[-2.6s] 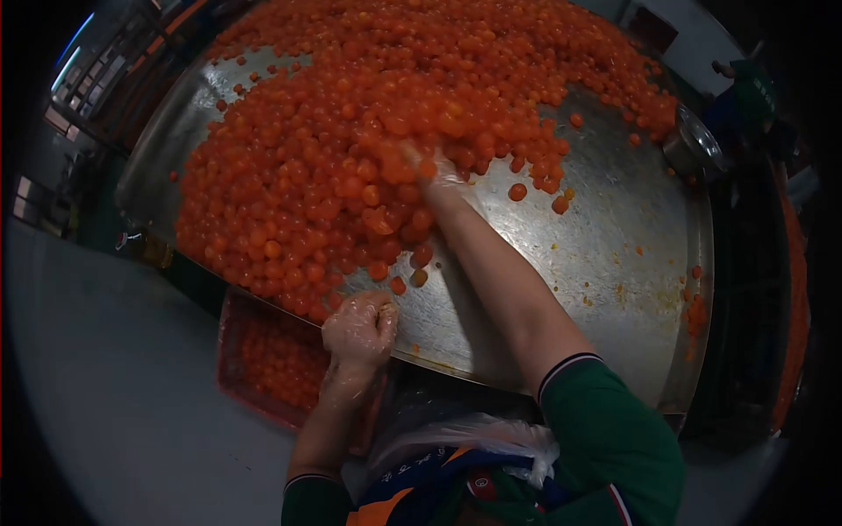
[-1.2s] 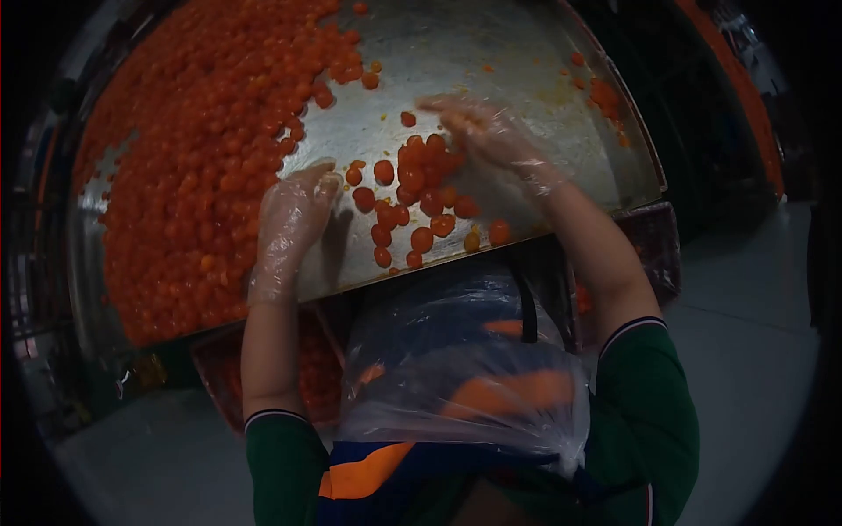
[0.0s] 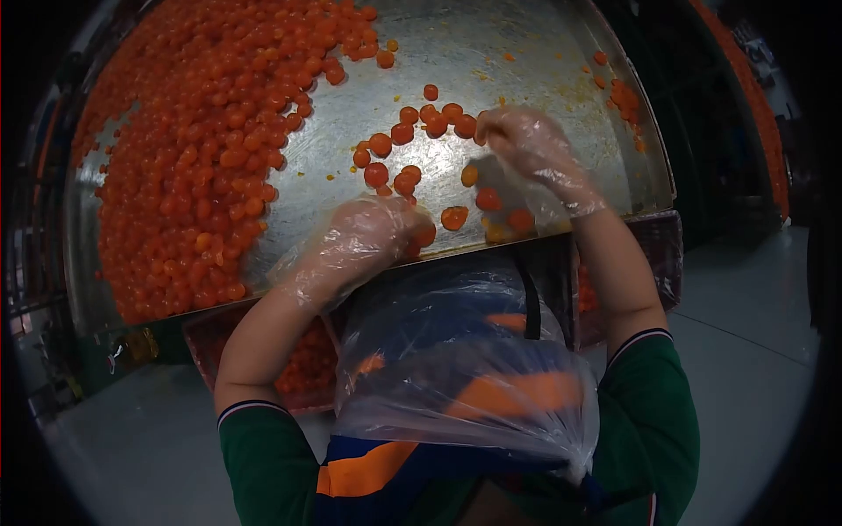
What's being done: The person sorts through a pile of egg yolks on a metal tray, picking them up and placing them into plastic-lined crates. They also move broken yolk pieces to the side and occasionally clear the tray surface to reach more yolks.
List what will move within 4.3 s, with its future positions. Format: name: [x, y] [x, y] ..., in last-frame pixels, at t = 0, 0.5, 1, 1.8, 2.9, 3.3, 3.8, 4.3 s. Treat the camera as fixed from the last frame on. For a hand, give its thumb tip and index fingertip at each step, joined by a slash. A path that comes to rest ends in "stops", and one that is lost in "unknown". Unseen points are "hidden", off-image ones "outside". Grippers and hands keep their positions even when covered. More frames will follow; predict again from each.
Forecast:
handful of orange egg yolks: [416, 234] [376, 193] [363, 159] [234, 239] hidden hidden hidden hidden
handful of orange egg yolks: hidden hidden hidden hidden [448, 173] [266, 234] [209, 352] hidden
left hand: [410, 233]/[408, 224] [390, 195]/[387, 196] [378, 183]/[375, 158] [195, 232]/[219, 201] [423, 134]/[451, 140] [239, 206]/[261, 206] [183, 339]/[195, 332] [342, 174]/[334, 148]
right hand: [480, 140]/[477, 141] [414, 128]/[425, 119] [388, 150]/[383, 133] [470, 99]/[451, 85] [448, 182]/[441, 147] [461, 133]/[457, 118] [284, 284]/[280, 255] [434, 84]/[434, 82]

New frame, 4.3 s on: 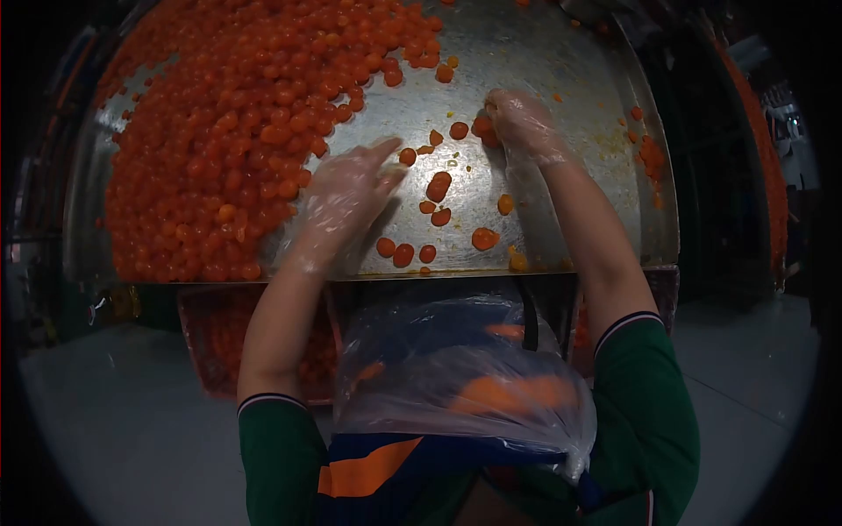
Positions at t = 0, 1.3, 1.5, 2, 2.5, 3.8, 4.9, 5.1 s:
handful of broken egg yolks: [484, 128] [527, 237] [542, 226] [637, 253] hidden hidden hidden hidden
small yellow yolk piece: [505, 204] [536, 219] [540, 221] hidden hidden hidden hidden hidden
left hand: [392, 177]/[387, 150] [318, 145]/[309, 142] [341, 149]/[337, 143] [581, 211]/[589, 183] [366, 212]/[366, 193] [474, 105]/[461, 98] [356, 100]/[358, 99] [371, 97]/[371, 95]
right hand: [488, 110]/[487, 107] [517, 249]/[510, 246] [529, 197]/[509, 187] [655, 240]/[642, 224] [620, 247]/[643, 216] [582, 102]/[575, 83] [386, 90]/[382, 88] [440, 137]/[435, 132]

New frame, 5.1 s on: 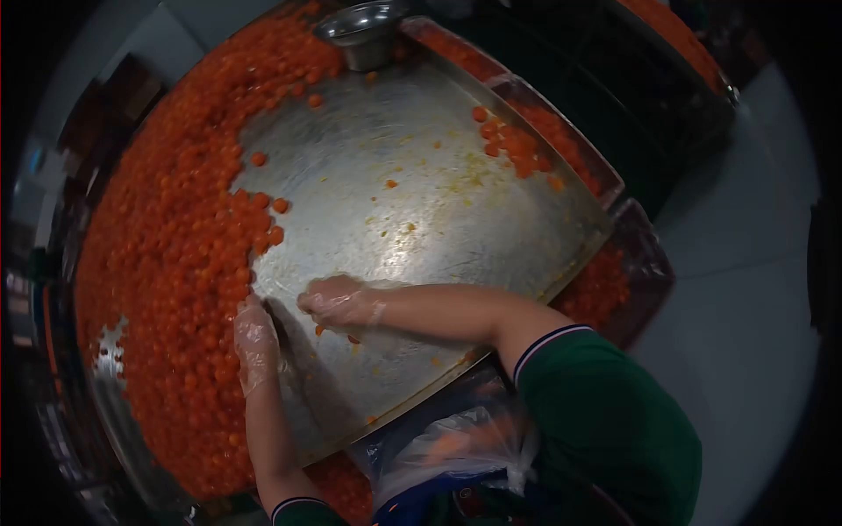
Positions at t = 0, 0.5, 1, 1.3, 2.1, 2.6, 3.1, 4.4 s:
left hand: [258, 308]/[259, 304] [502, 231]/[506, 228] [422, 270]/[417, 247] [310, 361]/[272, 335] [316, 328]/[277, 301] [252, 310]/[235, 293] [261, 336]/[261, 325] [400, 337]/[389, 331]
right hand: [317, 315]/[314, 308] [616, 251]/[603, 251] [525, 104]/[491, 100] [406, 120]/[400, 129] [297, 315]/[290, 305] [427, 223]/[409, 215] [398, 283]/[400, 276] [446, 247]/[435, 238]

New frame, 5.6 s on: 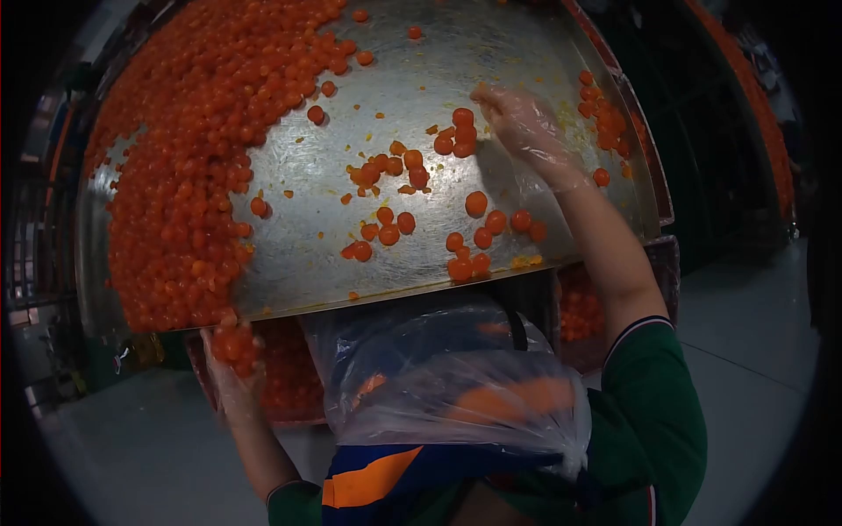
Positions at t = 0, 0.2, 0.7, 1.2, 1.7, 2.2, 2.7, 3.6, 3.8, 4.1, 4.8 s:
handful of orange egg yolks: hidden hidden hidden hidden hidden hidden hidden hidden [455, 227] [452, 225] [422, 189]
left hand: [207, 322]/[232, 309] [207, 323]/[222, 312] [574, 212]/[581, 188] [540, 192]/[536, 178] [576, 232]/[572, 220] [360, 194]/[382, 195] [424, 283]/[421, 265] [401, 229]/[401, 212] [387, 214]/[389, 204] [362, 262]/[354, 252] [395, 182]/[387, 178]
right hand: [466, 110]/[463, 99] [467, 120]/[470, 110] [537, 187]/[516, 164] [656, 262]/[649, 256] [631, 224]/[630, 218] [565, 178]/[571, 141] [519, 223]/[511, 209] [526, 244]/[523, 213] [465, 254]/[453, 230] [458, 243]/[449, 228] [419, 193]/[420, 184]

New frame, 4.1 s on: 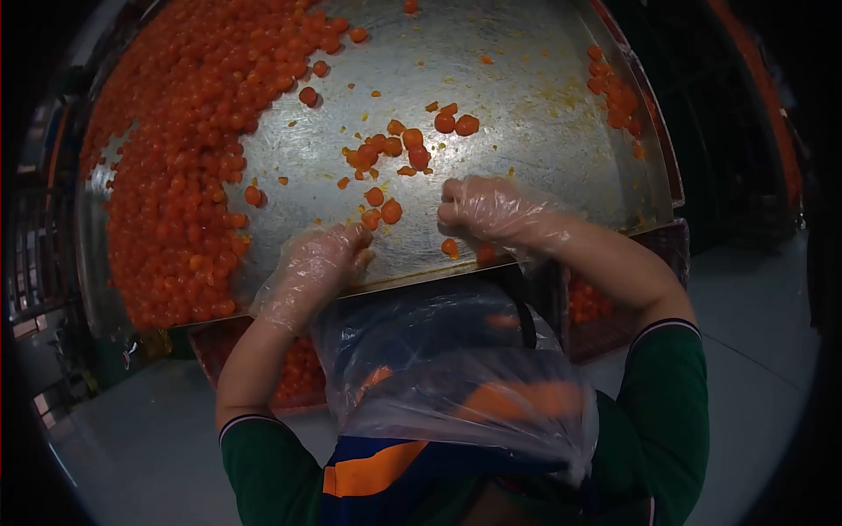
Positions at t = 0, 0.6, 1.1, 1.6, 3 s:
handful of orange egg yolks: [455, 208] [422, 169] [430, 152] [526, 159] hidden
left hand: [362, 250]/[353, 238] [394, 163]/[385, 159] [309, 79]/[304, 75] [554, 155]/[550, 133] [367, 167]/[362, 154]
right hand: [462, 226]/[453, 211] [419, 174]/[420, 165] [426, 165]/[421, 155] [507, 123]/[485, 110] [469, 198]/[453, 208]

